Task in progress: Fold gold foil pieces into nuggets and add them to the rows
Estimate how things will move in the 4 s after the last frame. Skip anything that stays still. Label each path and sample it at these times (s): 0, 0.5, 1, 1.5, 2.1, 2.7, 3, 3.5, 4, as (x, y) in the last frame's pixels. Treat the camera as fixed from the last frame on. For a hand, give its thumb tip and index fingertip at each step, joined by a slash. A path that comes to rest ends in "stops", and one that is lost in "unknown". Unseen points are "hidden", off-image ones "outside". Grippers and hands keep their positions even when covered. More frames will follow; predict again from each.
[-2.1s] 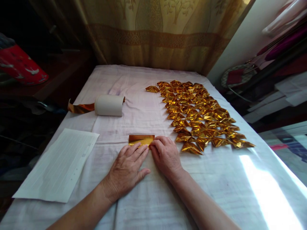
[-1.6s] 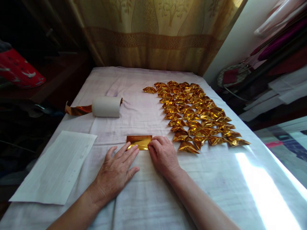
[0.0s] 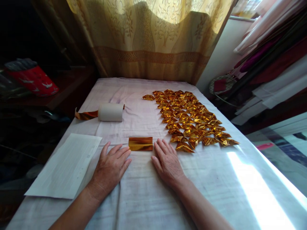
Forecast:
gold foil sheet with white backing: (141, 144) (141, 143) (141, 141) (141, 141) (141, 143) (146, 139) (144, 138) (141, 140) (140, 143)
left hand: (129, 158)/(132, 153) (131, 149)/(131, 150) (131, 147)/(129, 149) (131, 147)/(129, 148) (130, 146)/(130, 147) (146, 157)/(143, 149) (134, 148)/(139, 141) (131, 149)/(137, 141) (134, 153)/(136, 149)
right hand: (154, 156)/(153, 143) (153, 150)/(152, 139) (153, 146)/(153, 134) (152, 146)/(151, 137) (154, 148)/(151, 143) (149, 152)/(143, 148) (150, 151)/(142, 146) (151, 148)/(148, 138) (147, 152)/(144, 150)

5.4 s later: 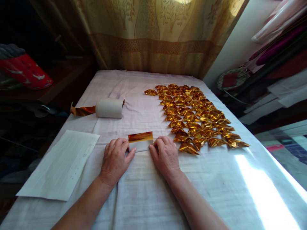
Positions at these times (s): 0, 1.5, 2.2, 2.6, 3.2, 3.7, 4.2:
gold foil sheet with white backing: (141, 142) (141, 142) (140, 142) (141, 142) (142, 142) (140, 146) (142, 149)
left hand: (133, 148)/(128, 152) (137, 148)/(132, 146) (128, 150)/(127, 141) (129, 151)/(127, 147) (131, 151)/(134, 148) (128, 145)/(128, 143) (138, 153)/(141, 150)
right hand: (151, 145)/(154, 147) (152, 145)/(151, 146) (155, 146)/(151, 137) (151, 149)/(152, 140) (154, 148)/(151, 148) (157, 145)/(155, 136) (154, 144)/(153, 133)

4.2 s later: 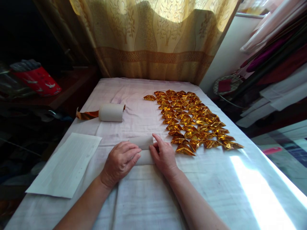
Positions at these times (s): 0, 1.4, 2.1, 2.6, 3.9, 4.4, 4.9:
gold foil sheet with white backing: (141, 150) (140, 144) stops
left hand: (137, 153)/(140, 151) (140, 160)/(142, 153) (134, 151)/(137, 146) (145, 159)/(148, 153) stops
right hand: (152, 146)/(151, 135) (146, 156)/(144, 154) (150, 149)/(149, 151) (148, 147)/(148, 149) (150, 146)/(150, 144) stops

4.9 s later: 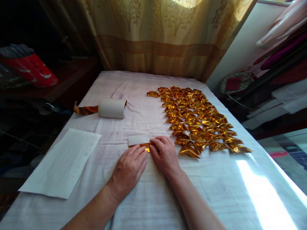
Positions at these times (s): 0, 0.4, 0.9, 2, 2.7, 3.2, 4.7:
left hand: (144, 160)/(148, 151) (144, 160)/(149, 151) (143, 160)/(147, 152) (131, 166)/(135, 155) (137, 167)/(138, 158) (138, 168)/(140, 158) (139, 158)/(139, 155)
right hand: (152, 144)/(150, 141) (155, 147)/(150, 141) (148, 164)/(145, 149) (151, 164)/(150, 151) (148, 165)/(143, 150) (149, 164)/(150, 147) (144, 156)/(143, 158)

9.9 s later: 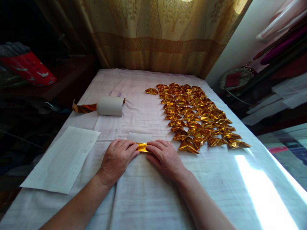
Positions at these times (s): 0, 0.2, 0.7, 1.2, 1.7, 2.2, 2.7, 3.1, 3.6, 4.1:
left hand: (137, 150)/(138, 146) (137, 150)/(138, 147) (138, 152)/(136, 149) (138, 152)/(136, 148) (140, 153)/(136, 148) (140, 152)/(136, 149) (140, 152)/(136, 149) (140, 151)/(136, 149) (137, 152)/(136, 149) (128, 147)/(133, 143)

